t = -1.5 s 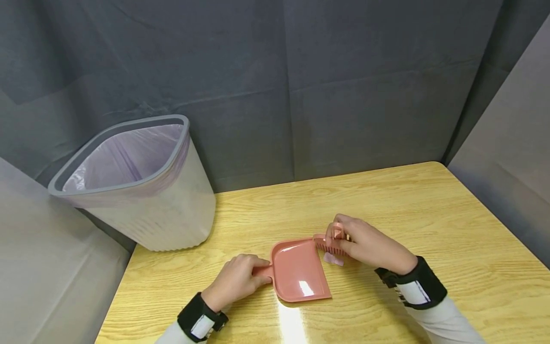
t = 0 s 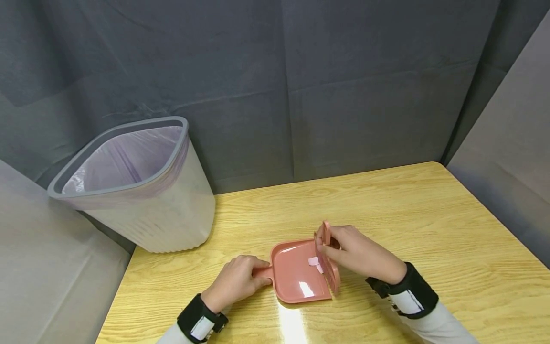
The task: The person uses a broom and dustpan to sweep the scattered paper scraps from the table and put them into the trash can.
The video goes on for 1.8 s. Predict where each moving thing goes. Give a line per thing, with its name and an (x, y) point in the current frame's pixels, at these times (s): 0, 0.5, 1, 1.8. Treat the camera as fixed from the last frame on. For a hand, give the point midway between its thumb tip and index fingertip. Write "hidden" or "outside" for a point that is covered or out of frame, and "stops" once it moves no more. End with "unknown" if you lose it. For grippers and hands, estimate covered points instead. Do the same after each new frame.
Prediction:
small pink hand broom: (328, 260) (343, 249) (326, 262) hidden
right hand: (320, 246) (331, 235) (318, 247) unknown

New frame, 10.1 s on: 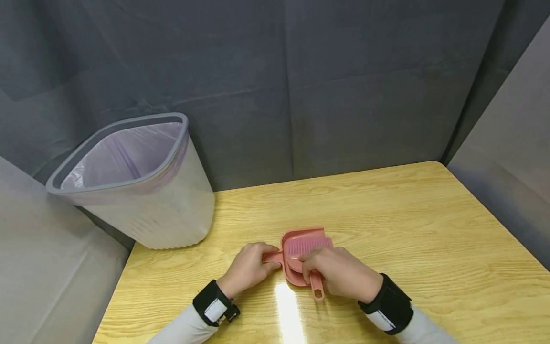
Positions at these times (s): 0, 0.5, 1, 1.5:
right hand: (315, 275) (312, 289) (315, 289) unknown

